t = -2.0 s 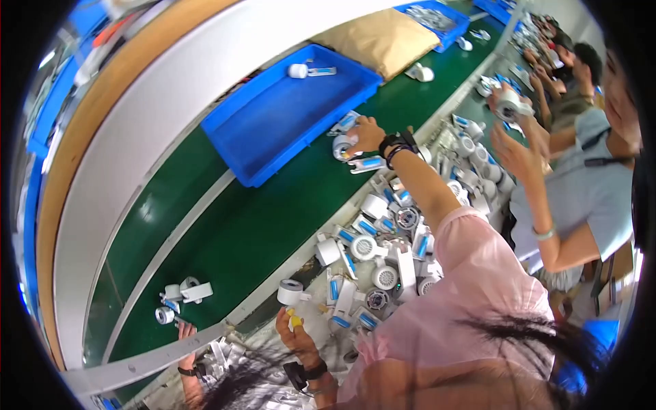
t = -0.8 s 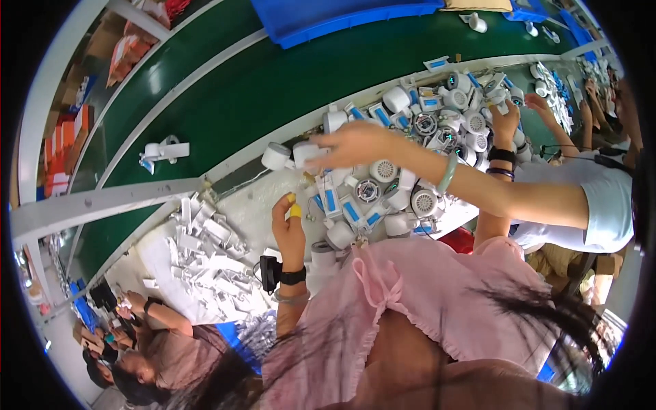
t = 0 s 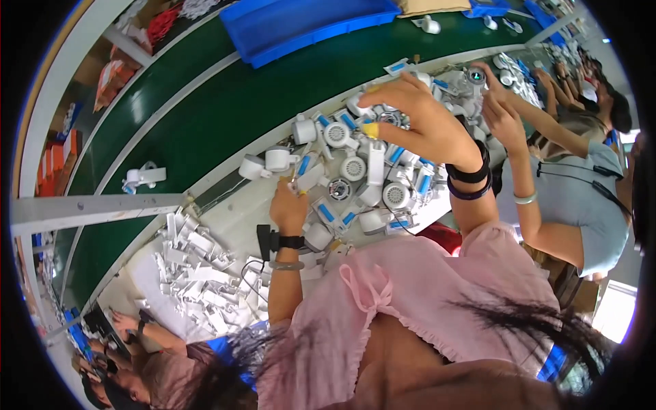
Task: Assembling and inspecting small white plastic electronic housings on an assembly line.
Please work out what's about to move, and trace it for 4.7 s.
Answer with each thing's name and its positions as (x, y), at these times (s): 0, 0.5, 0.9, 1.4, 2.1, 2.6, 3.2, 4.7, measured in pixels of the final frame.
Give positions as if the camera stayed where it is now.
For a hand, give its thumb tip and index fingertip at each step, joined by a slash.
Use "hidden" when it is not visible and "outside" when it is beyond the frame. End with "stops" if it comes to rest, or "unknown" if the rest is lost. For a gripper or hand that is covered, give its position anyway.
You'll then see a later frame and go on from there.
white handheld fan housing with blue battery: (288, 162) (288, 187) (299, 193) (366, 229) (333, 223) (332, 211) (334, 204) (335, 220)
left hand: (303, 193)/(287, 185) (280, 178)/(281, 170) (293, 180)/(292, 170) (366, 237)/(369, 217) (329, 218)/(326, 194) (322, 192)/(328, 187) (334, 213)/(332, 189) (342, 226)/(334, 205)
right hand: (379, 127)/(371, 102) (299, 163)/(292, 128) (243, 116)/(252, 66) (387, 227)/(375, 215) (359, 219)/(355, 212) (360, 192)/(362, 185) (357, 205)/(354, 199) (351, 220)/(348, 214)

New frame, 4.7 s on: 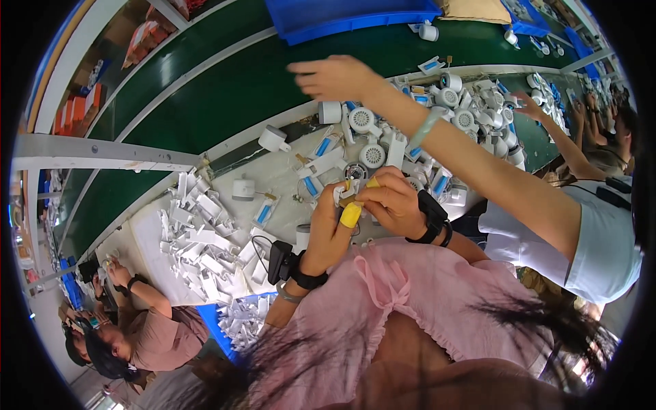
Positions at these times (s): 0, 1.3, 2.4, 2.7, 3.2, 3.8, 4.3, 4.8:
white handheld fan housing with blue battery: (346, 195) (274, 80) (185, 98) stops
white handheld fan housing with blue battery: (252, 199) (255, 191) (317, 204) (308, 190) (310, 184) (320, 182) (326, 179) (321, 176)
left hand: (352, 207)/(347, 185) (282, 211)/(266, 202) (314, 203)/(308, 171) (313, 188)/(306, 169) (323, 189)/(319, 169) (330, 195)/(327, 175) stops
right hand: (362, 203)/(360, 196) (298, 92)/(299, 83) (356, 219)/(343, 208) (349, 179)/(352, 170) (350, 186)/(341, 177) stops

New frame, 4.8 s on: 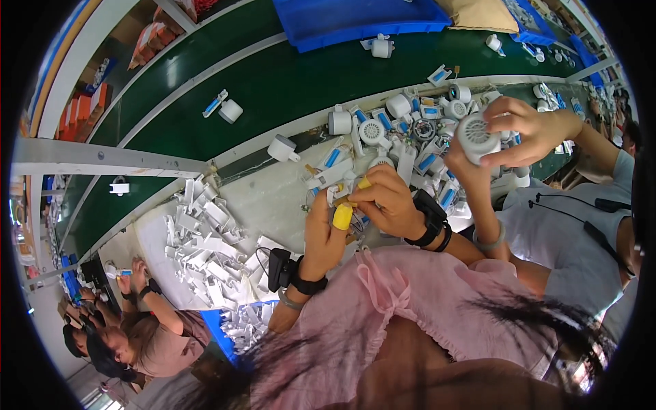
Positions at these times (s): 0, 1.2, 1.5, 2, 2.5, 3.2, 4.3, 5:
white handheld fan housing with blue battery: (341, 202) (221, 121) (236, 96) (245, 93) (181, 143) stops
white handheld fan housing with blue battery: (478, 137) (478, 137) (478, 137) (478, 137) (478, 137) (306, 202) (341, 216) (336, 190)
left hand: (346, 210)/(341, 187) (239, 115)/(253, 115) (231, 116)/(248, 115) (232, 103)/(248, 102) (232, 145)/(234, 135) (316, 212)/(303, 191) (360, 238)/(352, 209) (341, 200)/(336, 176)
right hand: (357, 202)/(353, 196) (384, 84)/(365, 98) (357, 185)/(346, 178) (316, 189)/(305, 190) (346, 225)/(337, 219) (321, 188)/(315, 195) (362, 205)/(356, 213) (352, 200)/(346, 191)

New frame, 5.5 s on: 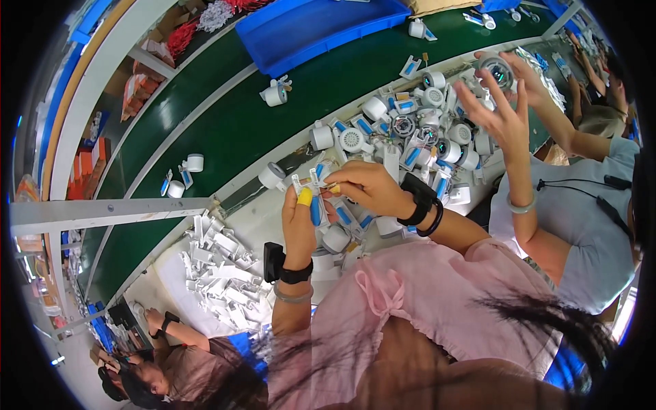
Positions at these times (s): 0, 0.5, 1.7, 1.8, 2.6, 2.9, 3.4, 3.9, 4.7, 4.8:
white handheld fan housing with blue battery: (311, 198) (314, 203) (321, 217) (321, 218) (320, 216) (319, 217) (316, 218) (312, 215) (246, 132) (214, 137)
left hand: (306, 190)/(313, 179) (325, 211)/(321, 189) (342, 229)/(330, 203) (341, 229)/(329, 204) (343, 225)/(332, 201) (345, 226)/(334, 201) (344, 221)/(335, 203) (336, 215)/(335, 203) (251, 129)/(263, 130) (236, 133)/(228, 126)
right hand: (340, 186)/(330, 179) (348, 203)/(331, 194) (350, 214)/(342, 211) (350, 215)/(342, 212) (350, 212)/(344, 207) (350, 213)/(344, 209) (352, 212)/(345, 205) (349, 212)/(342, 206) (348, 196)/(338, 187) (349, 196)/(339, 190)

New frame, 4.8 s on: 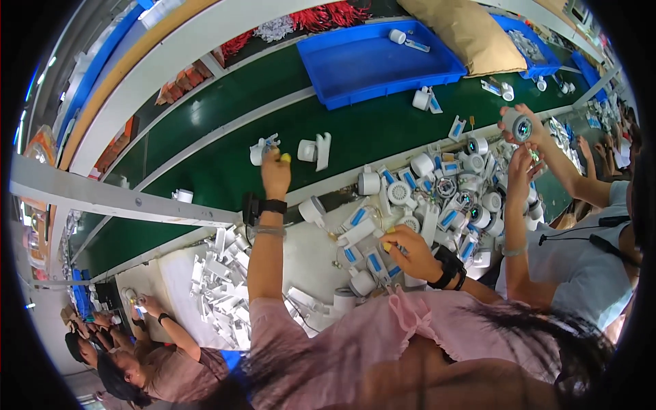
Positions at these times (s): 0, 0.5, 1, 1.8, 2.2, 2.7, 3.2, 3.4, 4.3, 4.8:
white handheld fan housing with blue battery: (261, 152) (266, 154) (379, 288) (436, 251) (457, 221) (464, 220) stops
white handheld fan housing with blue battery: (518, 127) (518, 127) (518, 127) (518, 127) (306, 255) (308, 254) (354, 283) (374, 308) (371, 269) (391, 273)
left hand: (285, 155)/(278, 146) (265, 158)/(257, 153) (380, 300)/(372, 269) (312, 247)/(304, 242) (323, 239)/(302, 233) (314, 239)/(301, 234) (311, 270)/(326, 263) (349, 316)/(360, 301) (358, 258)/(357, 247) (374, 268)/(369, 247)
right hand: (392, 246)/(384, 239) (382, 252)/(376, 246) (388, 270)/(368, 262) (432, 258)/(441, 231) (452, 229)/(468, 205) (410, 248)/(408, 228) (346, 262)/(332, 244) (361, 283)/(354, 279) (387, 255)/(387, 249) (391, 265)/(389, 258)

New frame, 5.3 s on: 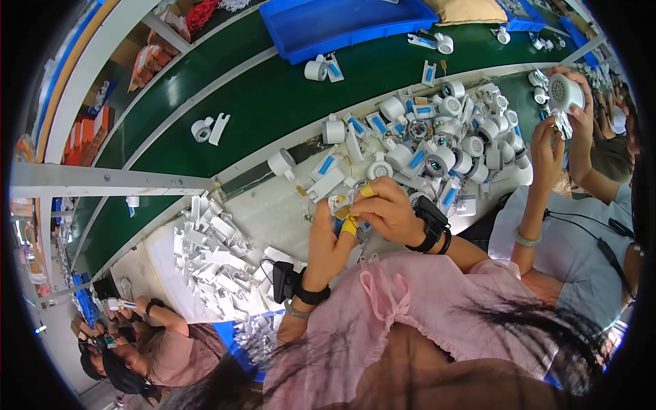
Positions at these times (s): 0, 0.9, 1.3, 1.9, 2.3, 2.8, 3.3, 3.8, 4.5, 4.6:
white handheld fan housing with blue battery: (341, 210) (344, 211) (342, 205) (243, 140) (201, 150) stops
white handheld fan housing with blue battery: (282, 163) (282, 163) (282, 163) (282, 163) (282, 163) (308, 231) (313, 261) (316, 258) (315, 231) (315, 229)
left hand: (349, 223)/(339, 198) (347, 219)/(344, 202) (340, 211)/(341, 210) (226, 142)/(230, 142) (298, 190)/(293, 194) (298, 220)/(300, 215) (308, 235)/(331, 232) (322, 255)/(327, 227) (310, 224)/(316, 209) (308, 222)/(315, 207)
right hand: (358, 215)/(354, 208) (360, 215)/(357, 207) (356, 212)/(353, 205) (364, 209)/(354, 195) (362, 210)/(353, 200) (347, 232)/(329, 217) (338, 250)/(323, 229) (343, 227)/(342, 237) (354, 227)/(342, 222) (351, 228)/(341, 226)

